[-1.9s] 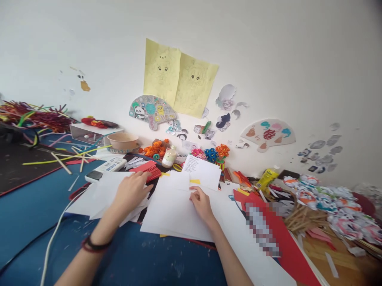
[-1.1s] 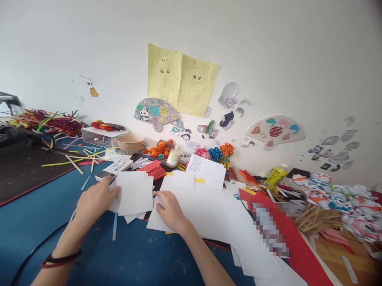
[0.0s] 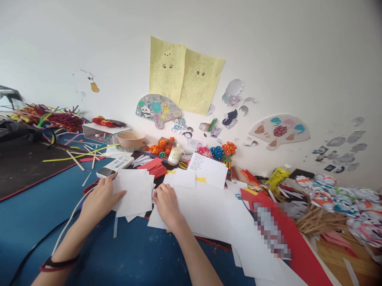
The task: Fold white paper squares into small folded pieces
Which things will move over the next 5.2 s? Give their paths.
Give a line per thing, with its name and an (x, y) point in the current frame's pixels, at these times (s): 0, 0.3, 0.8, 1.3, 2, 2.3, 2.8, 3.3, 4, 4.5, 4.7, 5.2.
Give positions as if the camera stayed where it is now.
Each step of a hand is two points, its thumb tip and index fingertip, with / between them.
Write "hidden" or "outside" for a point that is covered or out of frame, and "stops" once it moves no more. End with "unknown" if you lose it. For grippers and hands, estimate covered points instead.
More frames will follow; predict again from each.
stack of white paper squares: (134, 192) (133, 191) (131, 192) (146, 179) (150, 175) (149, 175) (141, 176) (152, 168) (196, 180) (193, 183) (192, 188) (194, 189)
white paper square: hidden hidden (133, 216) (133, 216) (134, 199) (136, 196) hidden hidden hidden hidden hidden hidden
left hand: (123, 188)/(116, 174) (122, 188)/(116, 175) (120, 185)/(114, 174) (132, 176)/(140, 171) (121, 191)/(111, 212) (127, 186)/(127, 195) (156, 194)/(150, 179) (148, 180)/(143, 169) (184, 185)/(188, 173) (190, 188)/(191, 177) (187, 188)/(188, 173) (190, 191)/(191, 177)
right hand: (156, 195)/(155, 197) (98, 255)/(107, 253) (143, 198)/(144, 188) (148, 195)/(147, 184) (155, 191)/(150, 186) (155, 191)/(150, 187) (146, 199)/(145, 180) unknown

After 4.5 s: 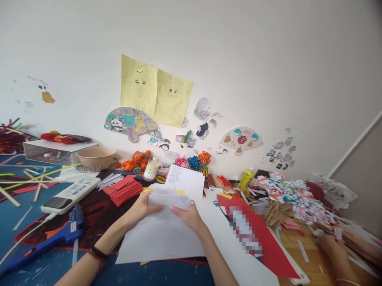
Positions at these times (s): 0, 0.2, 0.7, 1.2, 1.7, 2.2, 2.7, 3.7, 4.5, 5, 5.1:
stack of white paper squares: (169, 199) (168, 200) (170, 197) (173, 194) (175, 197) (175, 200) (174, 199) (167, 202) (172, 192) (170, 191) (161, 187)
left hand: (165, 205)/(168, 193) (163, 205)/(165, 189) (167, 208)/(168, 193) (161, 202)/(164, 181) (163, 214)/(182, 200) (173, 220)/(189, 208) (167, 219)/(185, 204) (162, 212)/(162, 210) (164, 196)/(166, 187) (167, 201)/(168, 198) (165, 197)/(165, 197)
right hand: (173, 209)/(174, 198) (175, 216)/(173, 202) (175, 214)/(175, 196) stops

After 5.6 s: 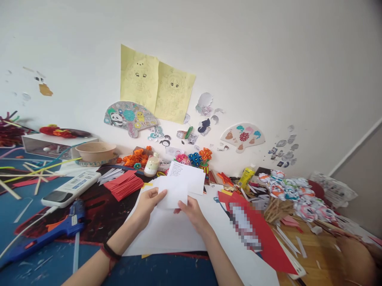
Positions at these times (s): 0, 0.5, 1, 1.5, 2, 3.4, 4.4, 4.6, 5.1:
white paper square: (173, 192) (173, 200) (172, 199) (176, 202) (175, 197) (167, 211) (166, 216) stops
left hand: (168, 189)/(169, 195) (168, 199)/(163, 208) (166, 196)/(166, 198) (163, 203)/(178, 189) (170, 217)/(182, 197) (169, 196)/(169, 200) (168, 196)/(167, 200) (168, 196)/(168, 200) (170, 196)/(170, 209)
right hand: (179, 201)/(175, 199) (177, 202)/(175, 207) (178, 202)/(178, 208) (184, 195)/(182, 204) (185, 193)/(178, 200) (179, 198)/(176, 209) (176, 202)/(173, 206) (177, 201)/(174, 207) (179, 200)/(176, 205)

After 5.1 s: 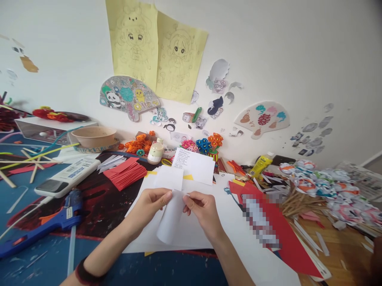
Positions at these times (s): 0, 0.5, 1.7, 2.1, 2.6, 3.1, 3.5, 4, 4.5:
white paper square: (170, 217) (169, 218) (169, 216) (170, 219) (172, 221) (176, 220) (178, 216) (181, 216) (186, 212)
left hand: (174, 192)/(175, 208) (174, 195)/(177, 198) (177, 197)/(174, 206) (174, 194)/(173, 202) (172, 194)/(170, 206) (176, 198)/(168, 212) (177, 200)/(170, 212) (178, 203)/(170, 215) (182, 210)/(174, 219)
right hand: (186, 197)/(182, 203) (184, 197)/(180, 204) (183, 199)/(181, 204) (183, 201)/(181, 206) (183, 201)/(181, 206) (186, 197)/(185, 205) (189, 196)/(187, 202) (190, 196)/(188, 201) (196, 193)/(193, 198)

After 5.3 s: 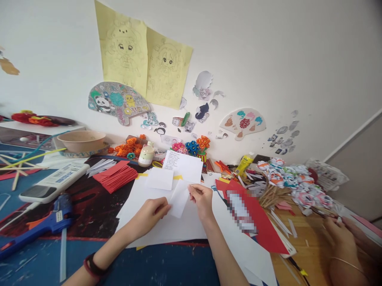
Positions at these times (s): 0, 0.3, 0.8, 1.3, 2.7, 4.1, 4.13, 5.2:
white paper square: (178, 199) (173, 201) (167, 206) (164, 227) (181, 214) (173, 225) (173, 225) (158, 206)
left hand: (171, 205)/(164, 216) (166, 201)/(162, 211) (164, 198)/(164, 206) (166, 208)/(165, 218) (157, 210)/(155, 221) (164, 203)/(161, 216) (164, 203)/(160, 216) (146, 190)/(145, 201)
right hand: (190, 185)/(188, 191) (183, 191)/(182, 199) (175, 205)/(175, 212) (170, 207)/(169, 214) (186, 200)/(189, 206) (171, 208)/(173, 214) (171, 209)/(173, 214) (175, 207)/(177, 215)

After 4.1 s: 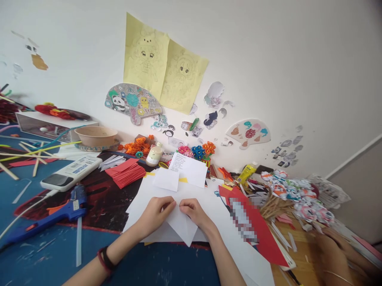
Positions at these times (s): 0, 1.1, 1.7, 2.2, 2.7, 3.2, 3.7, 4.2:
white paper square: (182, 223) (169, 204) (171, 203) (170, 219) (171, 224) (171, 224) (178, 211) (175, 209)
left hand: (175, 202)/(171, 214) (160, 187)/(157, 198) (164, 189)/(164, 192) (174, 203)/(172, 208) (175, 205)/(175, 212) (173, 207)/(175, 213) (171, 210)/(174, 216) (170, 203)/(171, 209)
right hand: (180, 208)/(182, 214) (183, 207)/(184, 214) (183, 198)/(182, 203) (179, 202)/(178, 204) (179, 204)/(177, 205) (180, 205)/(178, 206) (189, 197)/(189, 199) (202, 190)/(202, 191)

